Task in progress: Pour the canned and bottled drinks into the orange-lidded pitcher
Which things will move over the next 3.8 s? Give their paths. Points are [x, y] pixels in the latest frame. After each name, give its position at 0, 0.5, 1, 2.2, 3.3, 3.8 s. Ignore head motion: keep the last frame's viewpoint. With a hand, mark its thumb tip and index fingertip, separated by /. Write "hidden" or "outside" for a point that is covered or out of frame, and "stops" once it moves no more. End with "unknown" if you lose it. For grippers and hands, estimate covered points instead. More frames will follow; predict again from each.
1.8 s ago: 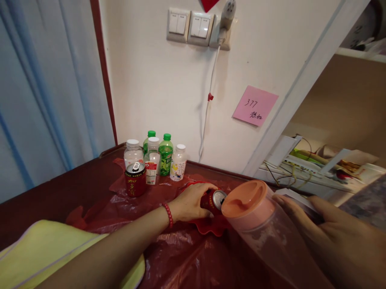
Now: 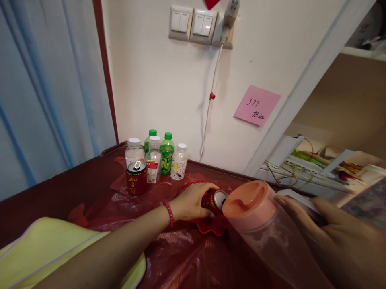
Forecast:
orange-lidded clear pitcher: [269, 235] [270, 236] [264, 227] [267, 199] [261, 200] [261, 201]
red drink can: [214, 200] [214, 200] [211, 197] [211, 194] stops
left hand: [212, 216]/[220, 192] [212, 216]/[220, 193] [211, 214]/[217, 189] [211, 199]/[210, 180] stops
right hand: [280, 204]/[290, 212] [283, 203]/[297, 220] [278, 196]/[299, 220] [312, 181]/[306, 204] [311, 197]/[294, 199] [310, 198]/[296, 199]

